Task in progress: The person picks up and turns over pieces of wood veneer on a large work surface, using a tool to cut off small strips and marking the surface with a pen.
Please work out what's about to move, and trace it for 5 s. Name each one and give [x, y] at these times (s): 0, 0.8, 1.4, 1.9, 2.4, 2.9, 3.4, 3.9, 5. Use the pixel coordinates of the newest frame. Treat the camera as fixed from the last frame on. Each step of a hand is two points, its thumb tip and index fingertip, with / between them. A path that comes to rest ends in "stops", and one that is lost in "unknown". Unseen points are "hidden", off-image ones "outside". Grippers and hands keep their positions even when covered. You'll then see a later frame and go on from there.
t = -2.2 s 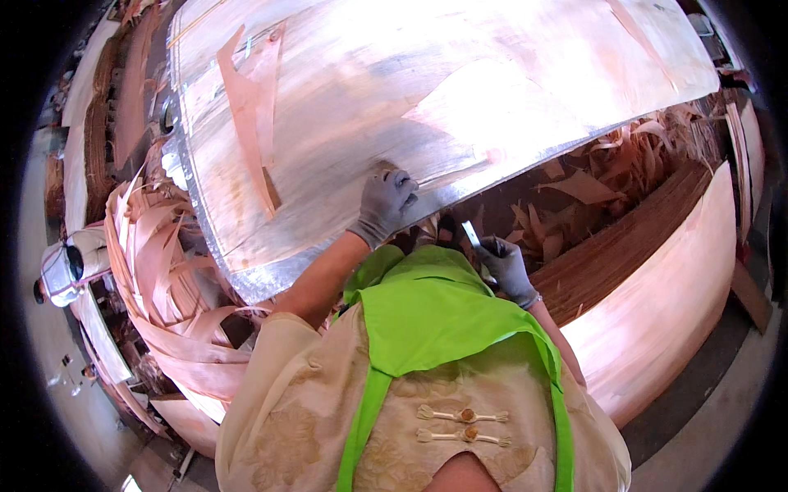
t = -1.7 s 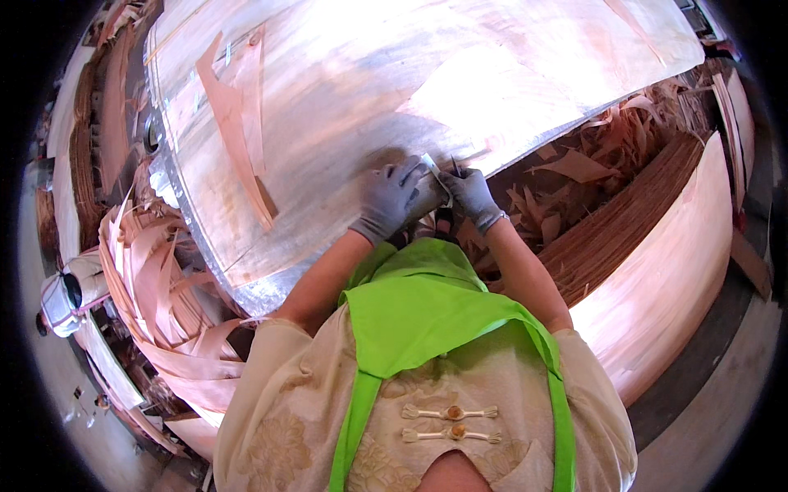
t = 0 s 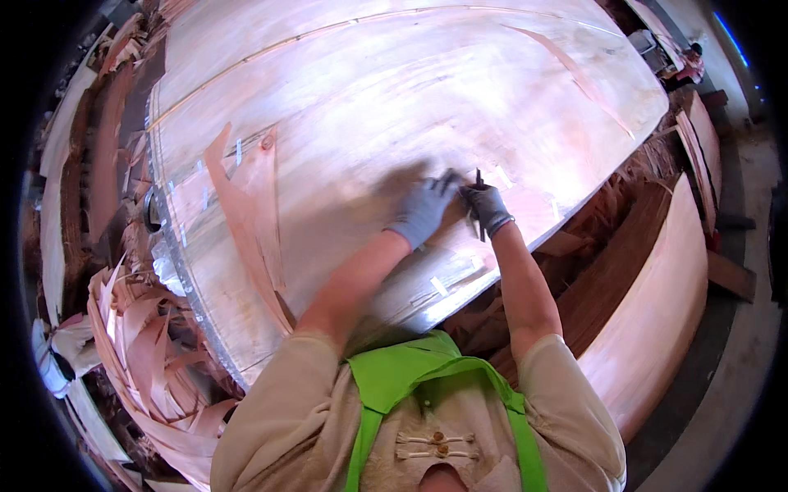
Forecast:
black-handled utility knife: [480, 203] [480, 193] [482, 234] [492, 267] [544, 297] [619, 295] [678, 253] [680, 175] [648, 183]
veneer patch piece with a knot: [259, 197] [259, 197] [259, 197] [275, 180] [269, 153] [596, 93] [669, 180] [673, 174] [657, 140]
white paper tape strip: hidden hidden hidden [301, 221] [270, 205] [578, 158] [660, 157] [668, 149] [651, 118]
left hand: [436, 204]/[453, 178] [437, 208]/[458, 188] [446, 199]/[458, 180] [312, 210]/[277, 196] [274, 192]/[266, 189] [585, 136]/[592, 125] [666, 163]/[665, 162] [672, 159]/[671, 157] [649, 123]/[647, 121]
right hand: [464, 186]/[464, 193] [467, 190]/[467, 190] [471, 217]/[468, 218] [487, 266]/[489, 257] [539, 297]/[534, 297] [616, 295]/[614, 297] [674, 250]/[677, 246] [680, 177]/[682, 175] [647, 178]/[645, 178]

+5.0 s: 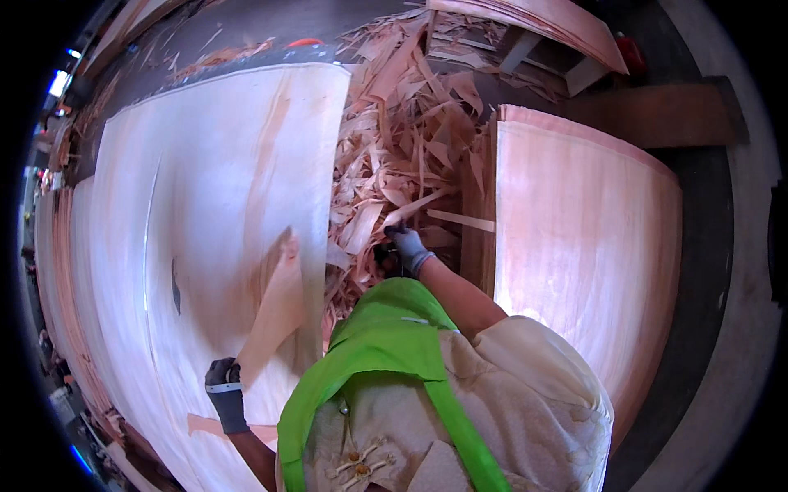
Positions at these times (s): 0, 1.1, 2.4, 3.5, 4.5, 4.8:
black-handled utility knife: [394, 231] [501, 242] hidden [544, 157] [559, 117] [565, 105]
veneer patch piece with a knot: [277, 307] hidden [355, 232] stops
large pinkish veneer sheet: [585, 240] [585, 240] [585, 240] [598, 258] [592, 235] [586, 229]
white paper tape strip: [223, 387] [225, 200] outside hidden hidden hidden
left hand: [233, 368]/[231, 363] [235, 180]/[227, 166] outside [636, 137]/[623, 145] [673, 163]/[670, 164] [675, 167]/[678, 167]
right hand: [385, 229]/[385, 230] [491, 237]/[489, 233] [388, 160]/[386, 169] [548, 153]/[545, 168] [558, 122]/[560, 122] [564, 116]/[568, 111]

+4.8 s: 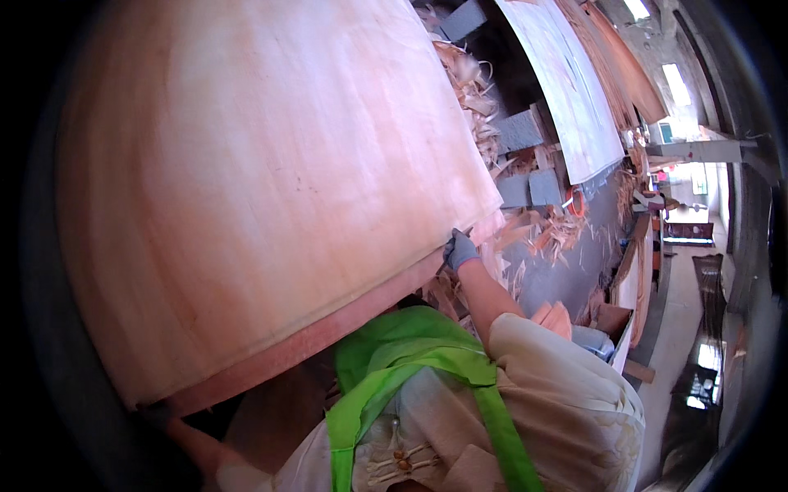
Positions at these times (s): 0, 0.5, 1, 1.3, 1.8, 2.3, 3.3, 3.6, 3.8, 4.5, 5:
black-handled utility knife: [463, 236] [460, 237] [450, 236] [465, 245] [524, 229] [565, 218] [560, 83] [560, 85] [559, 85] [559, 89] [571, 93]
veneer patch piece with a knot: [577, 62] [577, 62] [577, 62] [577, 62] [577, 62] [577, 62] [566, 48] [564, 43] [565, 43] [573, 38] [585, 41]
large pinkish veneer sheet: [271, 172] [268, 173] [264, 166] [299, 138] outside stops
white paper tape strip: hidden hidden hidden [240, 342] [431, 265] [405, 249] [414, 99] [435, 24] [493, 3] [531, 36] [541, 31]
left hand: [144, 392]/[137, 399] [140, 396]/[135, 401] [129, 427]/[122, 432] [231, 318]/[213, 305] [437, 251]/[427, 230] [414, 242]/[405, 240] [419, 92]/[414, 94] [439, 30]/[440, 28] [499, 9]/[499, 8] [533, 40]/[534, 39] [545, 36]/[545, 36]
right hand: [452, 227]/[452, 236] [449, 230]/[452, 238] [439, 230]/[443, 237] [454, 244]/[455, 251] [532, 255]/[531, 260] [565, 201]/[563, 203] [558, 85]/[564, 86] [557, 87]/[560, 88] [559, 88]/[562, 88] [560, 90]/[564, 91] [570, 90]/[570, 92]

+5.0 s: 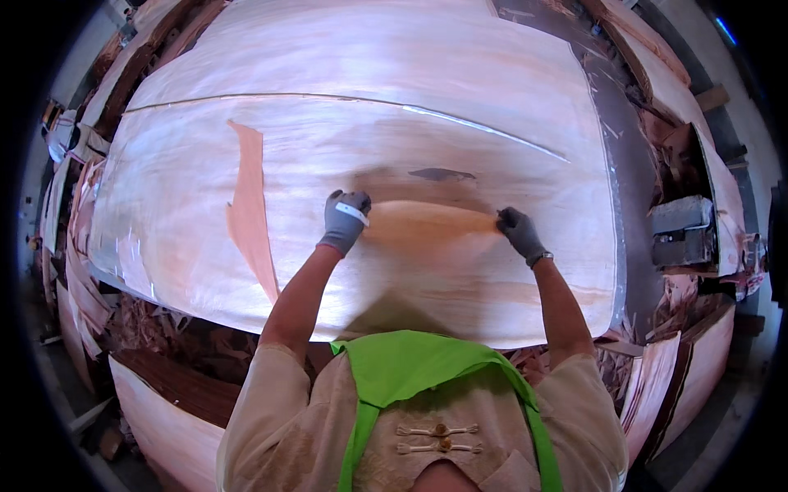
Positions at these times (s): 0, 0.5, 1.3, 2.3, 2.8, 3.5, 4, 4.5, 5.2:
black-handled utility knife: [502, 221] [485, 172] [400, 167] [507, 214] [392, 168] [409, 191] [497, 196] [493, 174] [573, 200]
veneer patch piece with a knot: [431, 223] [432, 192] [446, 192] [443, 191] [453, 183] [452, 179] [445, 190] [449, 191] [439, 193]
white paper tape strip: [352, 213] [376, 222] [385, 207] [384, 206] [385, 206] [394, 215] stops
left hand: [365, 205]/[365, 207] [394, 208]/[384, 179] [390, 187]/[388, 178] [389, 187]/[392, 170] [391, 186]/[382, 165] [406, 198]/[402, 171] [404, 202]/[411, 177] stops
right hand: [498, 223]/[499, 218] [484, 180]/[485, 174] [411, 168]/[412, 168] [510, 222]/[516, 221] [396, 179]/[400, 175] [419, 197]/[421, 196] [506, 196]/[502, 196] [500, 179]/[502, 167] [572, 204]/[572, 201]

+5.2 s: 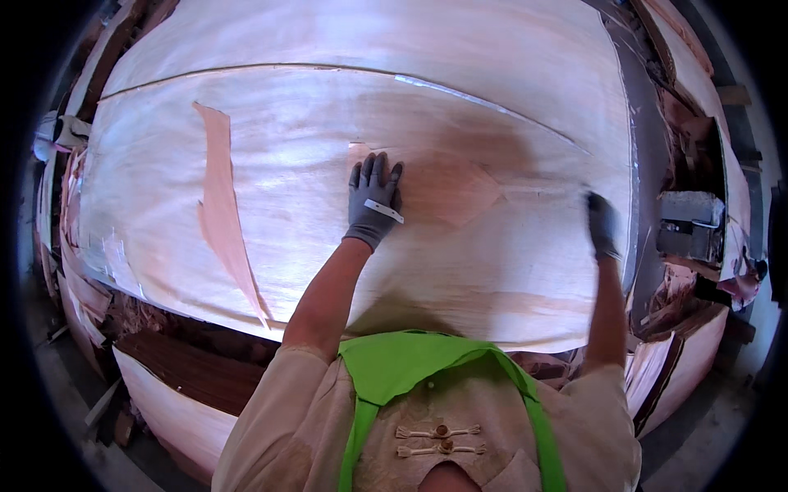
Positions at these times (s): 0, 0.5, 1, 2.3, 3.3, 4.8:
black-handled utility knife: [589, 197] [444, 151] [442, 151] [455, 239] [501, 203] [436, 216]
veneer patch piece with a knot: [431, 187] [410, 174] [408, 174] [459, 191] [447, 163] [430, 181]
white paper tape strip: [384, 210] [368, 205] [362, 209] [418, 248] hidden [375, 155]
left hand: [396, 191]/[403, 162] [370, 198]/[378, 178] [367, 195]/[369, 191] [422, 225]/[444, 187] [482, 187]/[490, 177] [367, 187]/[372, 169]
right hand: [586, 202]/[586, 197] [446, 171]/[452, 168] [447, 171]/[452, 165] [431, 259]/[428, 262] [488, 194]/[485, 200] [419, 231]/[429, 218]

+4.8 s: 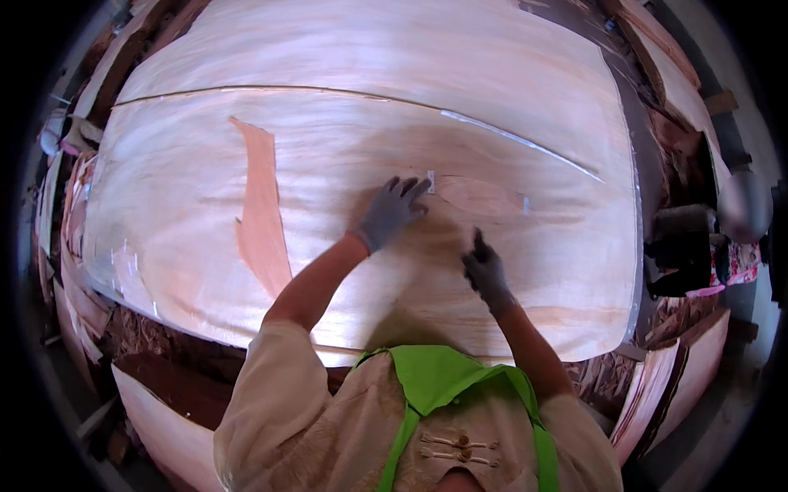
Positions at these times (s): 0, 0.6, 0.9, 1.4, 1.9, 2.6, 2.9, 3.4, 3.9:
black-handled utility knife: [478, 241] [530, 332] hidden hidden hidden hidden [445, 378] [456, 340] [467, 276]
veneer patch piece with a knot: [478, 196] [478, 196] [478, 196] [478, 196] [478, 196] [478, 196] [478, 196] [485, 236] [502, 216]
long tapered orange veneer scrap: [261, 212] [264, 222] [278, 219] [290, 214] [278, 187] [193, 161] [201, 176] stops
large pale veneer sheet with taped patches: [357, 215] [357, 215] [357, 215] [357, 215] [357, 215] [357, 215] [271, 239] [246, 208] [266, 178]
white paper tape strip: [431, 182] [429, 208] stops
left hand: [415, 213]/[421, 196] [269, 260]/[236, 255] [261, 250]/[259, 248] [251, 227]/[244, 221] [246, 184]/[243, 189] [179, 274]/[154, 268] [185, 344]/[187, 344] [170, 312]/[171, 312] [166, 217]/[163, 219]
right hand: [463, 254]/[469, 243] [511, 335]/[518, 323] [491, 348]/[497, 344] [438, 399]/[437, 400] [429, 402]/[435, 393] [419, 372]/[412, 371] [445, 362]/[439, 369] [462, 323]/[455, 337] [470, 253]/[461, 262]

